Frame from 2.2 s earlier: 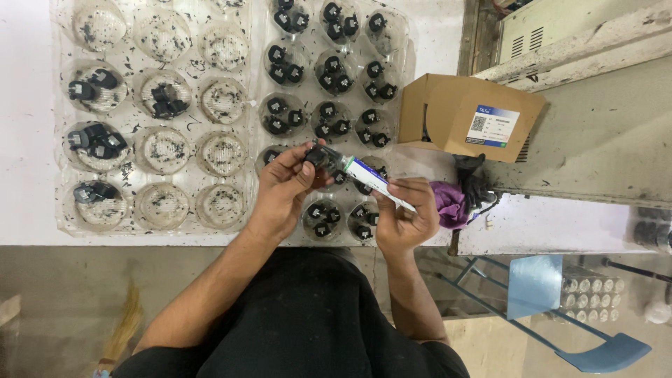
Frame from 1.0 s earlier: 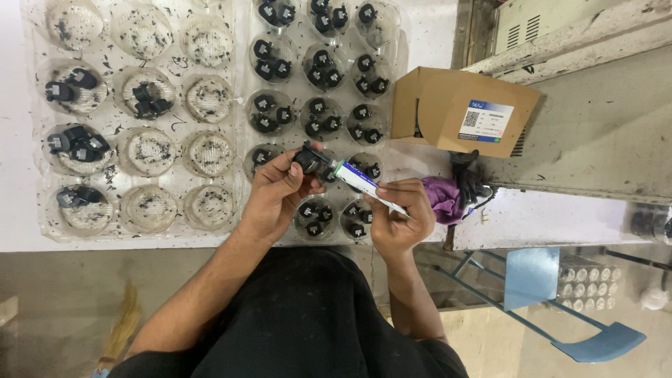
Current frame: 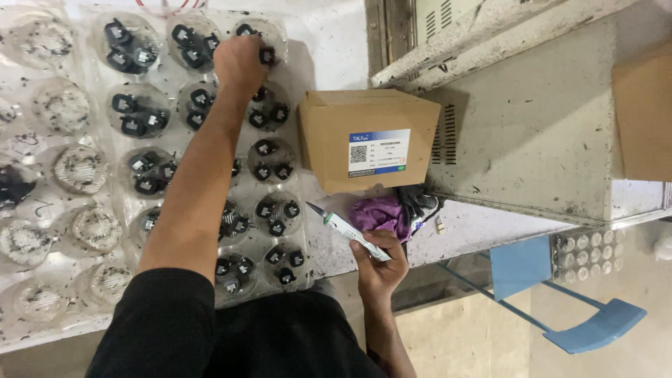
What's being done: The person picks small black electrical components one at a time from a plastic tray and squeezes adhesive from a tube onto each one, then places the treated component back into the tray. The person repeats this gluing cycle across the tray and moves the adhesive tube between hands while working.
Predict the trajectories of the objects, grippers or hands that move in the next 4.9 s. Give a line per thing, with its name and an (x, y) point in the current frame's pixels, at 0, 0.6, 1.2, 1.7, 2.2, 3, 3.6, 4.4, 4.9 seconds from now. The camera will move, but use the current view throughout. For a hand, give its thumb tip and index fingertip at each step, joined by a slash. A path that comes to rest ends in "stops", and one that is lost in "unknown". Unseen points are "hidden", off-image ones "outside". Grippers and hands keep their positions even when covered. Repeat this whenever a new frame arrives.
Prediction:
white and blue adhesive tube: (353, 234) (342, 223) (257, 248) (242, 272) (214, 258) (190, 304) (179, 310) (193, 308) (208, 300)
small black electrical component: (0, 197) (0, 197) (0, 197) (29, 203) (66, 210) (103, 260) (125, 251) (130, 248) (170, 255)
left hand: (274, 57)/(267, 42) (198, 96)/(201, 67) outside outside (65, 231)/(20, 221) (92, 283)/(59, 261) (117, 276)/(89, 255) (131, 271)/(107, 244) (153, 278)/(157, 244)
right hand: (354, 243)/(366, 238) (346, 233)/(358, 227) (260, 255)/(272, 245) (248, 279)/(259, 267) (220, 274)/(235, 264) (200, 309)/(211, 321) (199, 309)/(200, 334) (207, 305)/(210, 328) (219, 305)/(230, 322)

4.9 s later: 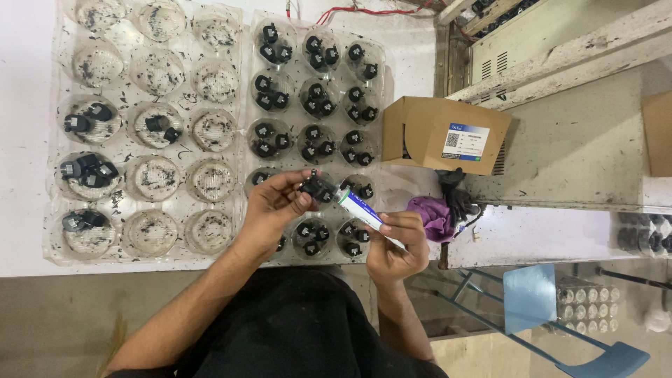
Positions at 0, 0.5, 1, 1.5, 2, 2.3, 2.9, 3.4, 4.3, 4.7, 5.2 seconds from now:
white and blue adhesive tube: (364, 212) (360, 212) (364, 206) (422, 208) (442, 211) (448, 205) (386, 196) (328, 198) (292, 219) (297, 213) (310, 201)
small black electrical component: (316, 188) (315, 188) (316, 183) (331, 107) (360, 68) stops
left hand: (309, 198)/(312, 176) (307, 194)/(314, 179) (306, 188)/(321, 175) (345, 111)/(333, 101) (377, 74)/(358, 68) (383, 71)/(360, 62) (374, 186)/(360, 159) (320, 191)/(286, 166) (283, 198)/(256, 167) (280, 202)/(254, 146) (148, 123)/(153, 100)
right hand: (369, 219)/(385, 227) (365, 217)/(378, 226) (371, 212)/(384, 218) (419, 216)/(438, 217) (440, 217)/(455, 217) (456, 215)/(463, 211) (377, 204)/(396, 203) (340, 206)/(340, 197) (298, 218)/(283, 225) (305, 208)/(285, 216) (313, 208)/(312, 192)

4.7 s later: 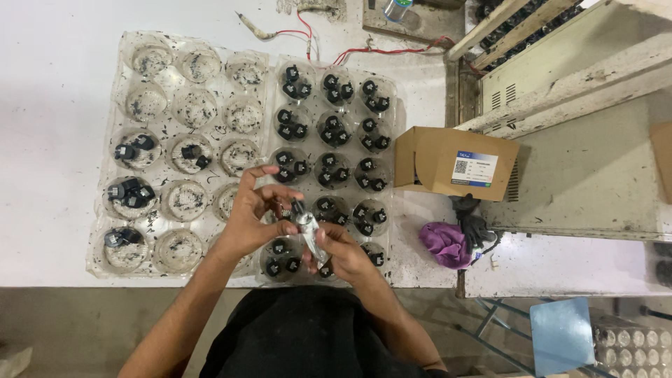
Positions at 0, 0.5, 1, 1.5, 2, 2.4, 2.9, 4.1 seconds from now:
white and blue adhesive tube: (312, 235) (326, 224) (363, 218) (287, 221) (288, 230) (307, 240) (314, 238) (332, 233)
small black electrical component: (191, 151) (190, 155) (173, 160) (191, 254) (252, 239) (266, 245) (271, 249) (263, 231)
left hand: (296, 224)/(275, 172) (185, 153)/(191, 133) (184, 152)/(152, 131) (193, 252)/(172, 236) (229, 256)/(235, 226) (243, 258)/(252, 236) (246, 263)/(256, 237) (250, 243)/(255, 221)
right hand: (320, 231)/(302, 238) (328, 231)/(327, 216) (367, 224)/(368, 212) (296, 216)/(275, 219) (292, 242)/(287, 224) (317, 247)/(321, 231) (322, 245)/(325, 232) (339, 239)/(346, 227)

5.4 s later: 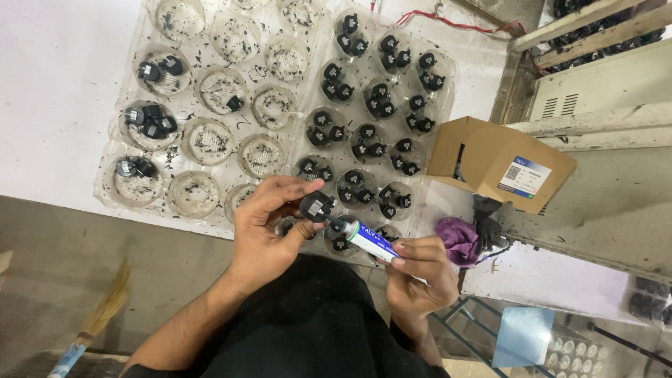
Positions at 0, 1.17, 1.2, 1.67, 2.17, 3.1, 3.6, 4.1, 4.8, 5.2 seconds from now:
white and blue adhesive tube: (376, 245) (410, 222) (411, 213) (358, 172) (332, 122) hidden hidden (438, 72) (413, 139) (386, 186)
small black electrical component: (316, 206) (288, 177) (276, 171) (96, 179) (69, 158) stops
stained clear plastic tray: (218, 92) (218, 92) (218, 92) (218, 92) (218, 92) (215, 97) (264, 87) (333, 122) (371, 143) (369, 143)
left hand: (316, 221)/(319, 185) (294, 190)/(287, 162) (285, 182)/(276, 156) (110, 166)/(74, 148) (68, 168)/outside (156, 219)/(125, 217) (183, 231)/(154, 236) (254, 247)/(229, 247) (345, 251)/(326, 243) (279, 251)/(259, 245)
right hand: (383, 251)/(398, 262) (413, 230)/(425, 223) (419, 225)/(430, 215) (348, 181)/(348, 157) (309, 118)/(312, 107) unknown

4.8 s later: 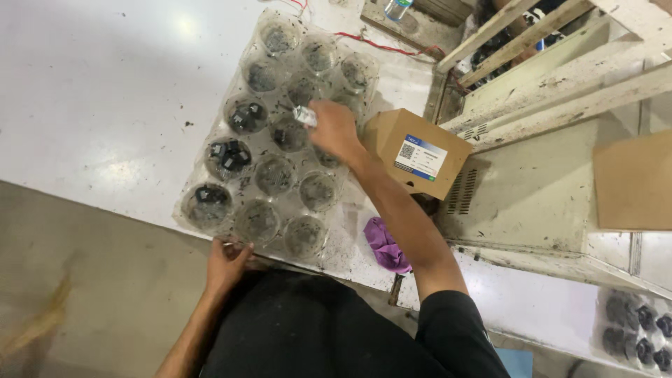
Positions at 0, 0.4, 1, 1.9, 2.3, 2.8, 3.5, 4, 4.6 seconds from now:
white and blue adhesive tube: (309, 118) (290, 168) (253, 193) (299, 198) (325, 220) (346, 218) (373, 173) (370, 187) (364, 195)
small black electrical component: outside outside outside (150, 146) (261, 173) (274, 167) stops
small black electrical component: (281, 135) (281, 135) (281, 135) (281, 135) (281, 135) (281, 135) (297, 110) (310, 134) (312, 147)
left hand: (255, 240)/(238, 233) (173, 228)/(154, 222) outside (145, 145)/(141, 129) (254, 181)/(262, 162) (273, 149)/(272, 125) (309, 118)/(304, 103) (310, 148)/(307, 118) (313, 157)/(314, 127)
right hand: (307, 120)/(309, 109) (275, 181)/(286, 171) (247, 187)/(250, 182) (299, 190)/(302, 184) (327, 213)/(326, 206) (342, 218)/(345, 207) (372, 182)/(389, 181) (376, 194)/(395, 202) (375, 206)/(386, 214)

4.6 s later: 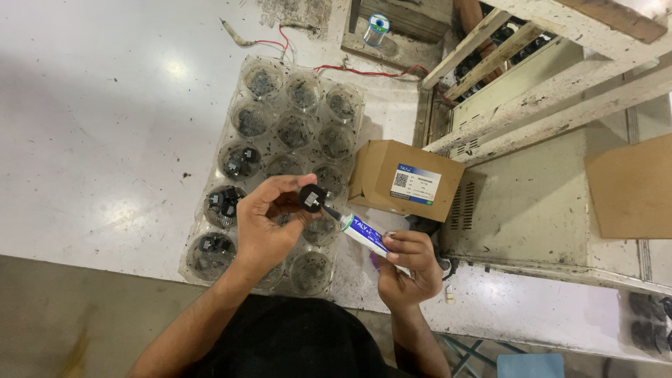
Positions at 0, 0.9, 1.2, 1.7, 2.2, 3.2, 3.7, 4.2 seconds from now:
white and blue adhesive tube: (369, 237) (368, 242) (370, 239) (372, 241) (369, 241) (422, 286) (435, 302) (444, 307)
small black electrical component: (312, 197) (313, 201) (318, 209) (324, 219) (320, 218) (287, 166) stops
dark grey rag: (425, 227) (425, 227) (425, 227) (425, 227) (425, 227) (425, 227) (425, 227) (438, 264)
left hand: (314, 208)/(311, 180) (315, 214)/(314, 188) (320, 222)/(313, 193) (320, 229)/(326, 209) (312, 227)/(325, 213) (284, 168)/(286, 154) (382, 259)/(393, 239) (425, 253)/(434, 249)
right hand: (380, 246)/(392, 255) (388, 248)/(391, 259) (392, 249)/(397, 258) (394, 251)/(398, 259) (392, 249)/(397, 257) (423, 291)/(444, 305) (434, 310)/(446, 322) (442, 306)/(450, 320)

